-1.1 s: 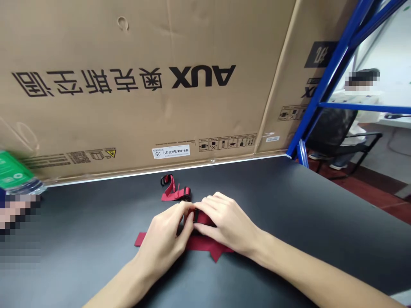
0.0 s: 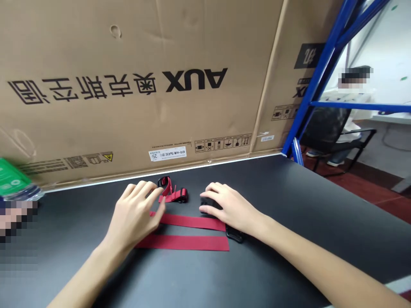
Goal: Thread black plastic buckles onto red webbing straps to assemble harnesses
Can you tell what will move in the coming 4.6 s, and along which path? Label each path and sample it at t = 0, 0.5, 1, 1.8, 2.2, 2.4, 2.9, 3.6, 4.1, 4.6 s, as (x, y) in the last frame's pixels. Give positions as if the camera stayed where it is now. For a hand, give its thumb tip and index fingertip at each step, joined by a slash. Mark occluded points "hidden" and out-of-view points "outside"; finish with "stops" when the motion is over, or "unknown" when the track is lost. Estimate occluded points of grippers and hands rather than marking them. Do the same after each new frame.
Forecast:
red webbing strap: (175, 197) (178, 206) (189, 217) (186, 215) (187, 219) (187, 214) (186, 218) (185, 221) (177, 214) (180, 214)
black plastic buckle: (184, 195) (187, 207) (205, 213) (198, 214) (197, 220) (201, 211) hidden hidden (187, 209) (189, 212)
left hand: (164, 198)/(164, 195) (181, 207)/(186, 202) (187, 216)/(197, 206) (191, 217)/(192, 210) (193, 218)/(191, 217) (189, 212)/(189, 210) (188, 215)/(189, 214) (186, 218)/(189, 212) (182, 212)/(176, 201) (174, 208)/(177, 208)
right hand: (200, 209)/(198, 201) (192, 219)/(185, 204) (195, 212)/(189, 211) (196, 202)/(190, 205) (194, 207)/(190, 209) (199, 199)/(194, 203) (192, 214)/(197, 216) (191, 222)/(197, 226) (196, 209)/(210, 223) (198, 215)/(196, 211)

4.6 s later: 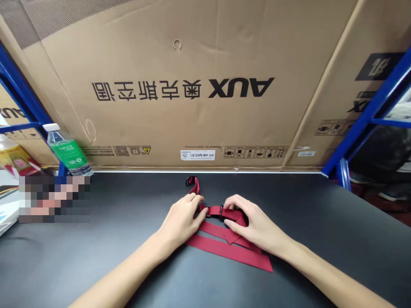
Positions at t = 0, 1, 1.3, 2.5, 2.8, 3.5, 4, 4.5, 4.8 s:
red webbing strap: (217, 212) (213, 197) (211, 214) (179, 209) stops
red webbing strap: (195, 184) (195, 184) (195, 184) (234, 226) (228, 227) (216, 219) (222, 219) (222, 209) (225, 217)
black plastic buckle: (222, 212) (227, 207) (238, 211) (299, 225) stops
small black plastic buckle: (190, 181) (190, 181) (190, 181) (222, 213) (215, 204) (221, 206) (224, 218) (212, 211) (219, 216)
left hand: (203, 206)/(205, 207) (184, 178)/(183, 178) (187, 187)/(184, 197) (228, 222)/(220, 227) (213, 207)/(214, 211) (224, 220)/(225, 205) (226, 220)/(225, 213) (217, 215)/(212, 211) (224, 221)/(223, 209)
right hand: (227, 218)/(226, 214) (226, 213)/(225, 208) (235, 219)/(233, 209) (227, 214)/(220, 211) (223, 221)/(219, 206) (225, 210)/(229, 213) (225, 210)/(225, 209) (236, 197)/(229, 199) (224, 215)/(235, 221)

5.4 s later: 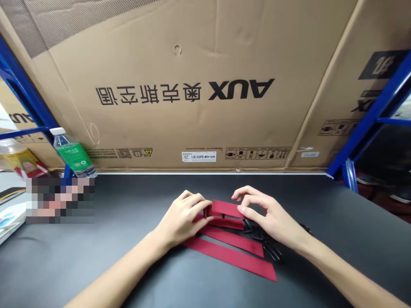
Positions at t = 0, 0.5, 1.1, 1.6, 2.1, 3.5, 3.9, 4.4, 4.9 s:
red webbing strap: (223, 210) (225, 219) (225, 225) (218, 212) (212, 200) (211, 196) (209, 200) (217, 207) (252, 210)
small black plastic buckle: (205, 211) hidden hidden hidden (237, 213) (247, 200) stops
left hand: (214, 214)/(213, 207) (225, 223)/(229, 213) (219, 216)/(220, 223) (225, 220)/(225, 230) (190, 186)/(188, 192) (202, 203)/(203, 200) (212, 222)/(213, 217) (209, 204)/(207, 214) (225, 220)/(232, 217)
right hand: (236, 203)/(246, 218) (225, 224)/(215, 210) (221, 223)/(210, 208) (220, 220)/(223, 230) (230, 214)/(233, 218) (247, 204)/(254, 212) (247, 204)/(261, 215) (239, 207)/(241, 214) (258, 181)/(245, 188)

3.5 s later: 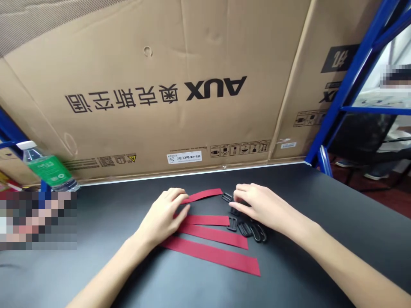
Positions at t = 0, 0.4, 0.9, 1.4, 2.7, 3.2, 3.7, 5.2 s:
red webbing strap: (196, 197) (195, 201) (200, 207) (230, 207) (220, 206) (208, 214) (212, 213) (216, 215)
black plastic slider buckle: (232, 223) (232, 223) (232, 223) hidden (206, 217) (199, 213) (188, 216) (209, 211)
left hand: (186, 205)/(189, 202) (199, 223)/(200, 217) (192, 206)/(192, 216) (205, 221)/(213, 216) (205, 225)/(206, 205) (202, 215)/(202, 206) (192, 218)/(196, 214) (202, 210)/(202, 206)
right hand: (232, 201)/(239, 208) (231, 201)/(244, 210) (223, 205)/(226, 211) (233, 178)/(224, 186) (224, 203)/(207, 202) (217, 215)/(199, 215) (218, 210)/(205, 213) (206, 220)/(207, 212)

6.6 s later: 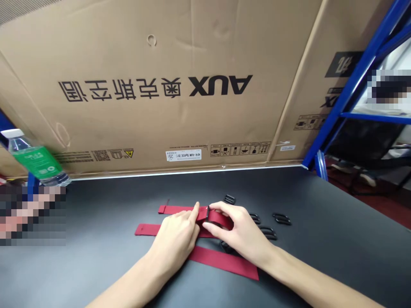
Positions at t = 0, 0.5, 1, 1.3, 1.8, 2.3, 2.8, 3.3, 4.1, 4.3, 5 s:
red webbing strap: (154, 230) (154, 230) (154, 230) (154, 230) (179, 239) (195, 247) stops
red webbing strap: (215, 218) (217, 220) (202, 209) (190, 213) (186, 236) (176, 239) (202, 226) (201, 222) (206, 218) (208, 213) (209, 218)
black plastic slider buckle: (208, 214) (203, 217) (198, 209) (198, 208) (234, 214) (234, 214) hidden hidden hidden hidden hidden
black plastic slider buckle: (254, 218) (254, 218) (254, 218) (254, 218) (254, 218) (248, 220) (215, 222) (211, 217) (209, 223) (202, 216) (206, 219)
left hand: (191, 223)/(200, 206) (210, 222)/(209, 204) (184, 192)/(188, 203) (173, 194)/(178, 196) (212, 238)/(200, 242) (204, 230)/(208, 225) (208, 221)/(206, 227) (207, 216)/(207, 223) (211, 229)/(216, 222) (204, 226)/(207, 213) (206, 224)/(213, 214)
right hand: (202, 224)/(204, 217) (208, 228)/(203, 224) (206, 220)/(204, 209) (213, 215)/(210, 224) (230, 186)/(231, 197) (253, 223)/(252, 217) (212, 221)/(219, 216) (209, 212)/(214, 220) (213, 217)/(211, 213) (214, 206)/(215, 214) (211, 215)/(213, 225)

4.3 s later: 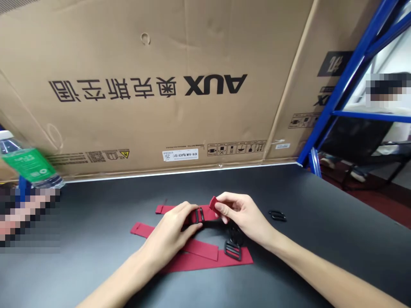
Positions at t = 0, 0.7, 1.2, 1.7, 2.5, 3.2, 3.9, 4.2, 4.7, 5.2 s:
red webbing strap: (205, 212) (206, 217) (204, 224) (194, 220) (205, 216) (195, 219) (197, 223) (197, 223) (199, 218) (196, 214)
black plastic slider buckle: (200, 216) (203, 218) (207, 224) (204, 218) (199, 221) (202, 218) (208, 219) (207, 219) (205, 217) (203, 214)
left hand: (201, 225)/(204, 212) (204, 223)/(210, 212) (209, 229)/(218, 214) (211, 226)/(206, 217) (202, 226)/(200, 223) (207, 225)/(204, 211) (210, 228)/(217, 212) (209, 225)/(215, 211) (207, 226)/(214, 212) (206, 222)/(207, 209)
right hand: (211, 205)/(212, 213) (208, 214)/(211, 224) (203, 223)/(213, 231) (207, 216)/(212, 216) (217, 201)/(221, 208) (206, 212)/(213, 216) (208, 214)/(212, 219) (206, 212)/(211, 216) (206, 209)/(211, 212) (207, 209)/(209, 212)

